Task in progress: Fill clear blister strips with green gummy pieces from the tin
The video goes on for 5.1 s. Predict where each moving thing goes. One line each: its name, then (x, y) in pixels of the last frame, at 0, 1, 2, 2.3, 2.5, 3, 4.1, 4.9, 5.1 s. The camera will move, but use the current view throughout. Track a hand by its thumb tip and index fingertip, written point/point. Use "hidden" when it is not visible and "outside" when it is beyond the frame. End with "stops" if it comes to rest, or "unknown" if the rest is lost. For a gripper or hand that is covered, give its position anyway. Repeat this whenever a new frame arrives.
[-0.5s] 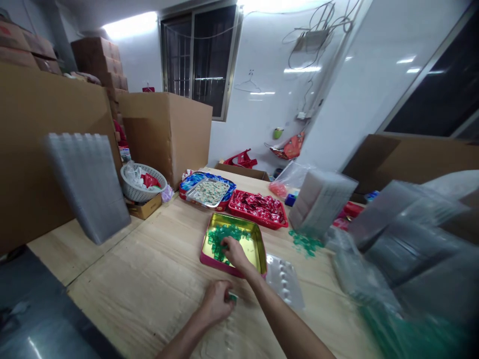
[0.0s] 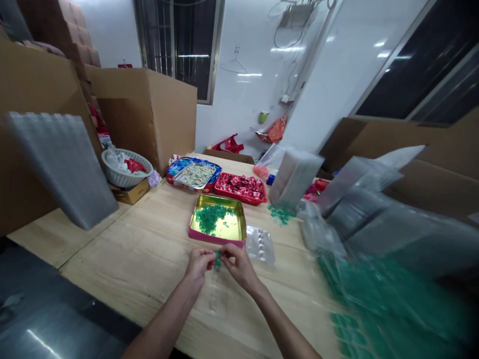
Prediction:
green gummy piece: (218, 256) (215, 273) stops
green gummy piece: hidden hidden (218, 226) (219, 242) (224, 259) (217, 265) (212, 280) stops
green gummy piece: hidden hidden hidden hidden hidden hidden (249, 280) (224, 289) (221, 291)
left hand: (217, 254)/(214, 256) (212, 266)/(216, 267) (215, 271)/(217, 271) (215, 245)/(216, 251) (223, 259)/(220, 259) (220, 267)/(216, 263) (210, 275)/(211, 281) (224, 294)/(222, 285) (222, 297)/(220, 289)
right hand: (223, 259)/(219, 256) (223, 274)/(215, 277) (220, 226)/(218, 226) (224, 242)/(223, 244) (230, 262)/(226, 264) (223, 271)/(224, 267) (250, 274)/(249, 274) (224, 290)/(227, 284) (221, 292)/(226, 286)

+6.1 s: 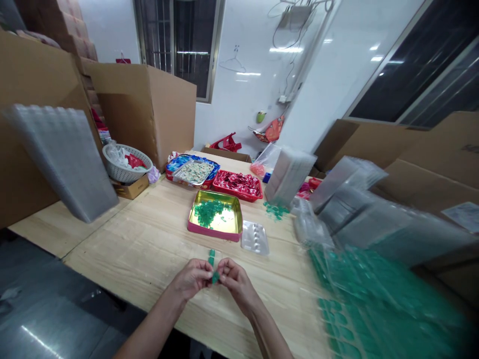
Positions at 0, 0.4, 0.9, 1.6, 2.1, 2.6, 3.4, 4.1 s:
left hand: (215, 277)/(213, 275) (213, 271)/(211, 269) (214, 270)/(211, 268) (214, 269)/(210, 269) (205, 274)/(208, 273) (203, 269)/(206, 271) (204, 269)/(205, 269) (206, 248)/(207, 249)
right hand: (220, 277)/(221, 269) (222, 270)/(226, 266) (220, 274)/(224, 270) (219, 272)/(224, 269) (217, 279)/(216, 274) (219, 283)/(212, 281) (218, 251)/(211, 253) (212, 233)/(213, 231)

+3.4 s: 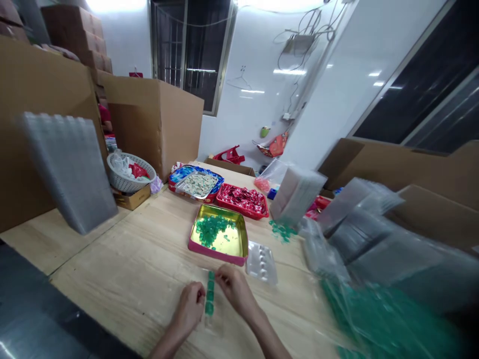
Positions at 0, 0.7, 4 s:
clear blister strip: (210, 297) (208, 298) outside
green gummy piece: (211, 275) (211, 275) (299, 332)
green gummy piece: (211, 285) (211, 285) (312, 353)
green gummy piece: (210, 296) (210, 296) outside
green gummy piece: (209, 308) (209, 308) outside
left hand: (203, 299)/(205, 299) (208, 275)/(209, 276) (302, 346)/(290, 322)
right hand: (220, 278)/(213, 279) (215, 256)/(216, 254) outside

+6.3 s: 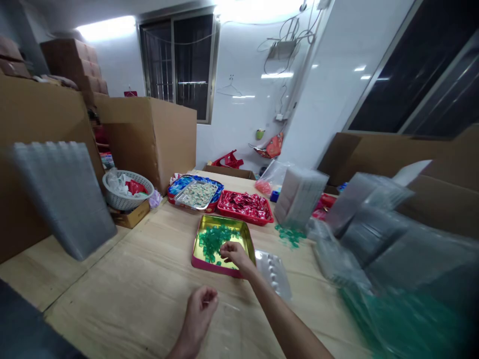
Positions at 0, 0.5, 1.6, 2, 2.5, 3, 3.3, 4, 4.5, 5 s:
clear blister strip: hidden hidden outside outside outside (228, 352) (225, 340) (227, 358) stops
green gummy piece: (222, 252) (225, 304) outside (232, 354) (229, 319) (230, 316) (227, 312) stops
green gummy piece: hidden hidden hidden hidden hidden hidden (220, 256) (227, 276) (230, 311) (234, 324)
left hand: (216, 298)/(217, 298) (224, 302)/(224, 296) (233, 358)/(225, 356) (234, 358)/(228, 346) (228, 318)/(228, 317) (224, 308)/(230, 308) (222, 306)/(230, 309) (222, 277)/(224, 278) (231, 309)/(230, 305) (235, 330)/(231, 321)
right hand: (220, 253)/(221, 253) (228, 304)/(224, 298) outside/(239, 357) (236, 343)/(241, 349) (229, 319)/(233, 320) (237, 309)/(229, 313) (221, 258)/(216, 255) (228, 277)/(228, 272) (233, 317)/(233, 300) (235, 330)/(237, 309)

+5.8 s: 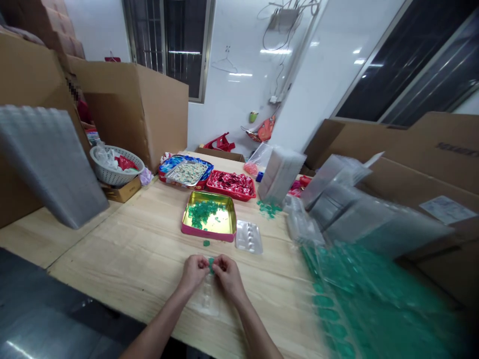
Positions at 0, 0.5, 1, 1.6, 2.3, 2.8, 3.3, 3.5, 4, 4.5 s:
clear blister strip: (209, 287) (208, 287) (207, 286) (206, 286) (205, 284) (207, 280) (203, 274) stops
green gummy piece: (207, 243) (207, 243) (202, 255) (208, 276) (207, 276) (204, 270) stops
green gummy piece: hidden hidden hidden hidden hidden hidden (208, 217) (207, 241) (206, 275) (204, 278)
left hand: (209, 270)/(210, 268) (208, 272)/(212, 271) (201, 260)/(204, 251) (206, 277)/(207, 280) (201, 278)/(204, 280) (204, 282)/(207, 281) (203, 266)/(204, 268) (204, 250)/(205, 243) (205, 275)/(206, 275) (200, 276)/(205, 282)
right hand: (213, 266)/(214, 267) (215, 255)/(210, 257) (206, 257)/(203, 252) (212, 276)/(212, 281) (211, 268)/(206, 266) (212, 241)/(207, 244) (210, 221)/(208, 222) (209, 242)/(208, 241) (208, 276)/(210, 275) (211, 244)/(205, 243)

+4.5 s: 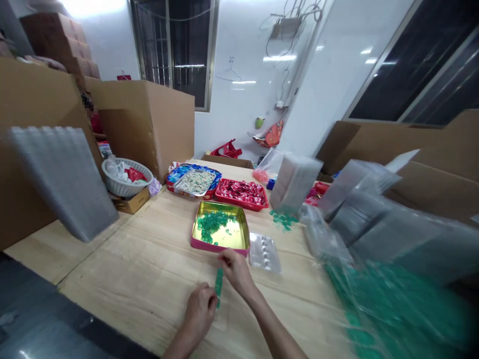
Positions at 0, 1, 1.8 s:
green gummy piece: hidden (218, 284) (214, 317)
left hand: (212, 299)/(218, 307) (220, 286)/(219, 280) (209, 314)/(214, 316)
right hand: (224, 262)/(216, 261) (220, 286)/(218, 283) (222, 315)/(214, 318)

